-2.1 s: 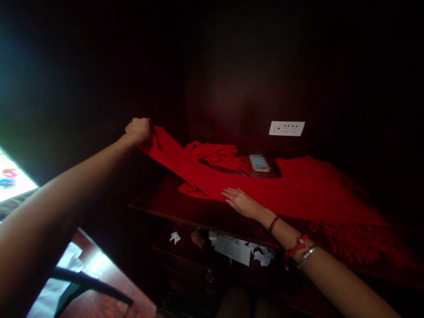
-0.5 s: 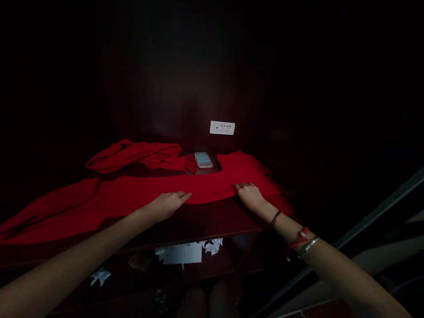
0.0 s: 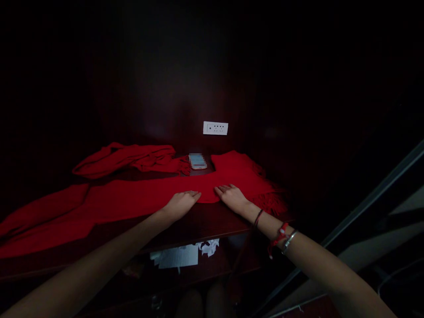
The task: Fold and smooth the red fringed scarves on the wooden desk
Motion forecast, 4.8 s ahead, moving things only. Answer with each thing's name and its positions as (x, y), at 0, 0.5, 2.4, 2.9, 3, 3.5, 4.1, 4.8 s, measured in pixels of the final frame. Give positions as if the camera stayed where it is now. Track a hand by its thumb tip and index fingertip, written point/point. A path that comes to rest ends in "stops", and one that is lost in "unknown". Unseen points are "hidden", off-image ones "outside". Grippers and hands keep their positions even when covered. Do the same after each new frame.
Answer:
long red fringed scarf: (156, 193) (180, 186) (196, 183) (187, 194) (187, 194) (186, 195) (189, 193) (187, 192)
left hand: (189, 199)/(201, 194) (165, 196)/(176, 193) (74, 174)/(76, 164) (68, 202)/(61, 193) (64, 202)/(63, 187) (65, 187)/(72, 181) (100, 195)/(95, 188) (98, 197)/(92, 190)
right hand: (223, 195)/(217, 191) (275, 158)/(274, 159) (225, 185)/(216, 182) (207, 195)/(196, 193) (209, 196)/(197, 195) (210, 198)/(201, 199) (213, 200)/(203, 197) (149, 211)/(149, 193)

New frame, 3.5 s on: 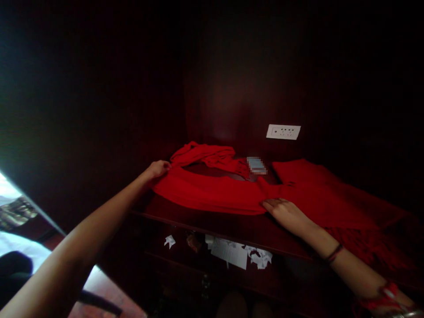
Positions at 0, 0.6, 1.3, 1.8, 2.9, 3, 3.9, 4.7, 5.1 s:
left hand: (168, 168)/(170, 165) (182, 178)/(179, 173) (181, 180)/(178, 174) (184, 191)/(186, 181) (235, 196)/(231, 183) (253, 196)/(250, 184) unknown
right hand: (272, 207)/(261, 205) (275, 210)/(263, 204) (216, 201)/(215, 186) (206, 210)/(202, 195) (355, 197)/(352, 191) (378, 203)/(381, 202) (376, 198)/(367, 198) (286, 194)/(288, 186) (253, 203)/(250, 193)

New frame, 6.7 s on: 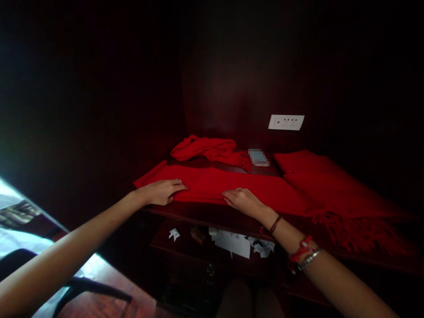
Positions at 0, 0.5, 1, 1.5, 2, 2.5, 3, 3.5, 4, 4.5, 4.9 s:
long red fringed scarf: (235, 185) (235, 186) (236, 187) (236, 187) (233, 184) (240, 179) (236, 183) (238, 184) (235, 185) stops
left hand: (173, 195)/(188, 188) (160, 195)/(174, 190) (161, 198)/(167, 195) (176, 187)/(174, 177) (188, 180)/(182, 171) (185, 175)/(183, 169) (167, 174)/(165, 170) (173, 171)/(176, 166) unknown
right hand: (227, 198)/(223, 197) (231, 201)/(218, 198) (229, 208)/(220, 201) (204, 205)/(197, 194) (225, 200)/(217, 193) (229, 190)/(227, 186) (203, 195)/(200, 185) (202, 197)/(197, 187) (210, 196)/(204, 193) (215, 203)/(207, 199) (215, 203)/(206, 198)

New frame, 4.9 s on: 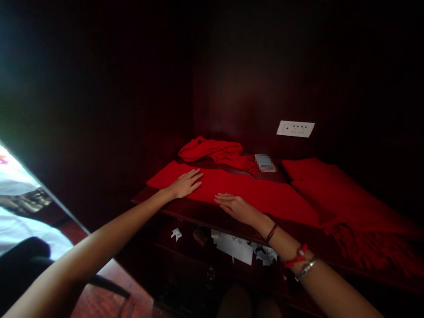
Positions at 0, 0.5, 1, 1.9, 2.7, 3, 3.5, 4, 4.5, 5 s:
left hand: (198, 184)/(201, 175) (201, 183)/(205, 176) (198, 182)/(202, 175) (235, 193)/(238, 185) (188, 171)/(188, 166) (179, 175)/(180, 171) (177, 177)/(180, 171) (195, 175)/(194, 168) (204, 185)/(206, 176) (202, 185)/(205, 177)
right hand: (221, 206)/(212, 200) (212, 204)/(206, 197) (234, 210)/(223, 201) (266, 214)/(256, 203) (203, 185)/(204, 173) (214, 191)/(214, 182) (190, 183)/(194, 176) (245, 187)/(250, 179) (256, 189)/(257, 182) (281, 199)/(281, 190)

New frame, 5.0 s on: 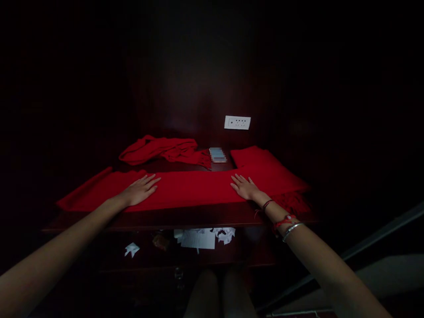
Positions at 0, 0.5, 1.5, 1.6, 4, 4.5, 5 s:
long red fringed scarf: (199, 189) (208, 187) (208, 187) (210, 187) (194, 165) (179, 168) (176, 172)
left hand: (155, 187)/(159, 178) (209, 187)/(209, 177) unknown
right hand: (230, 184)/(231, 177) (267, 178)/(266, 173) (300, 177)/(294, 177) (300, 176)/(293, 175) (262, 129)/(261, 131) (220, 155)/(219, 157) (211, 188)/(211, 178)

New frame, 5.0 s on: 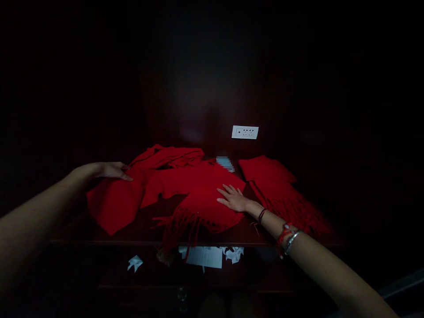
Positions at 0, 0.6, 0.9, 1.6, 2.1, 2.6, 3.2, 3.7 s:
long red fringed scarf: (182, 182) (207, 194) (225, 170) (229, 192) (228, 196) (229, 191) (235, 169) (214, 157)
left hand: (136, 176)/(135, 173) (217, 158)/(218, 151) (193, 153)/(193, 151) (223, 168)/(220, 160) (220, 169)/(221, 161) (219, 170)/(220, 166) (204, 157)/(206, 156) (166, 155)/(168, 148)
right hand: (217, 200)/(218, 189) (212, 171)/(218, 157) (267, 144)/(266, 137) (242, 177)/(241, 167) (229, 174)/(228, 171) (235, 169)/(234, 168) (250, 131)/(251, 134) (262, 123)/(261, 127)

